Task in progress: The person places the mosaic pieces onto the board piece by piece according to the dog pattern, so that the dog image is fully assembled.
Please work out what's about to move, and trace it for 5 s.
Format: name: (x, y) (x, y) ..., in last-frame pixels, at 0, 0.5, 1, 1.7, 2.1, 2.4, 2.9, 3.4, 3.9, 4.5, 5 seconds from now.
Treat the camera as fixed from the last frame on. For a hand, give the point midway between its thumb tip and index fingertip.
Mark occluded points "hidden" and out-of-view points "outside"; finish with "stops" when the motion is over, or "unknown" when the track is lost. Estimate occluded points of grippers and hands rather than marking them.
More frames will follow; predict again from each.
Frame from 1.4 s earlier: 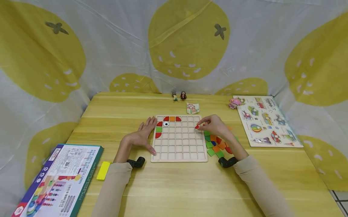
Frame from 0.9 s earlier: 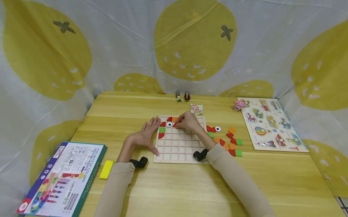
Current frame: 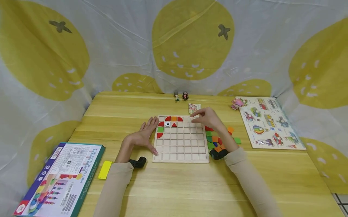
round white eye tile: (216, 128) (216, 128) (217, 127) (200, 122) (180, 124) stops
red quarter-circle tile: (211, 130) (211, 130) (211, 130) (211, 130) (211, 130) (211, 130) (211, 130) (211, 129) (212, 128) (207, 124) (169, 129)
right hand: (188, 120) (214, 128) (214, 128) (197, 124) (177, 125) (176, 125) (177, 125) (185, 120) (211, 129) (205, 126) (167, 130)

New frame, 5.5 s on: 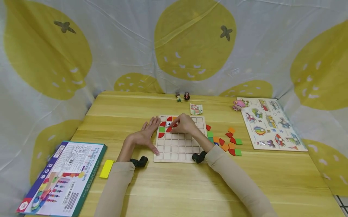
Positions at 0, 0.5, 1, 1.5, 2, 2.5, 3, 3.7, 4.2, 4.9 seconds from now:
red quarter-circle tile: (208, 128) (208, 128) (208, 128) (208, 126) (211, 125) (173, 132) (168, 135) stops
right hand: (166, 130) (166, 130) (200, 124) (206, 127) (208, 126) (171, 133) (165, 136) (167, 136) (208, 126) (224, 135)

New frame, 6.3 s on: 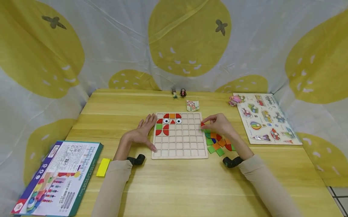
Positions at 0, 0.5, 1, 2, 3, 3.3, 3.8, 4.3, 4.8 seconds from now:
red quarter-circle tile: (203, 124) (179, 126) stops
red quarter-circle tile: (219, 137) (219, 137) (219, 137) (219, 136) (217, 125) (217, 124) (215, 125) (207, 124) (179, 132)
right hand: (199, 125) (174, 127) (175, 127) (214, 134) (217, 126) (216, 123) (212, 126) (205, 125) (177, 130)

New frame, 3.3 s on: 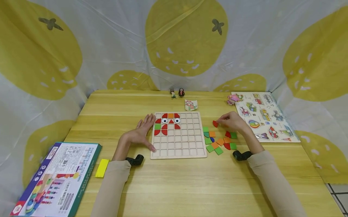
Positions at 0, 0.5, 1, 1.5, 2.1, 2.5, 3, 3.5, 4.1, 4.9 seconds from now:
red quarter-circle tile: (215, 124) (213, 125) (205, 123) (177, 132) stops
orange square tile: (212, 134) (212, 134) (212, 134) (212, 134) (212, 134) (212, 134) (212, 134) (212, 134) (212, 132) (188, 130)
right hand: (214, 122) (211, 126) (203, 124) (176, 130) (174, 133) (173, 131) (173, 130) (209, 127) (211, 133) (186, 131)

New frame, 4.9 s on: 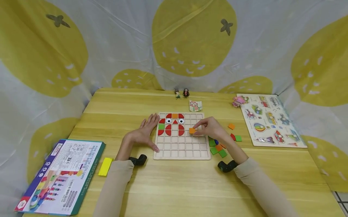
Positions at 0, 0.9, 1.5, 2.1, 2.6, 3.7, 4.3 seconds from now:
orange square tile: (192, 131) (175, 133) stops
red quarter-circle tile: (233, 137) (233, 137) (233, 136) (232, 136) (224, 131) (188, 120) (187, 121)
right hand: (190, 132) (171, 133) (213, 128) (229, 136) (220, 132) (183, 121) (183, 121)

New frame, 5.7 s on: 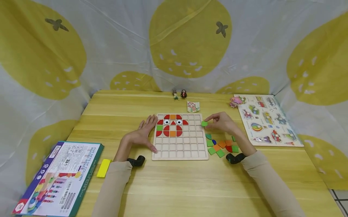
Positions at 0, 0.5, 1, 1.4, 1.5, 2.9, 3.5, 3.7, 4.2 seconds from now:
green square tile: (204, 124) (187, 128) stops
red quarter-circle tile: (229, 148) (229, 148) (229, 148) (229, 148) (229, 148) (224, 140) (201, 132) (187, 133) (186, 133)
right hand: (202, 125) (184, 128) (183, 124) (210, 133) (217, 139) (222, 142) (199, 134) (185, 135) (183, 134)

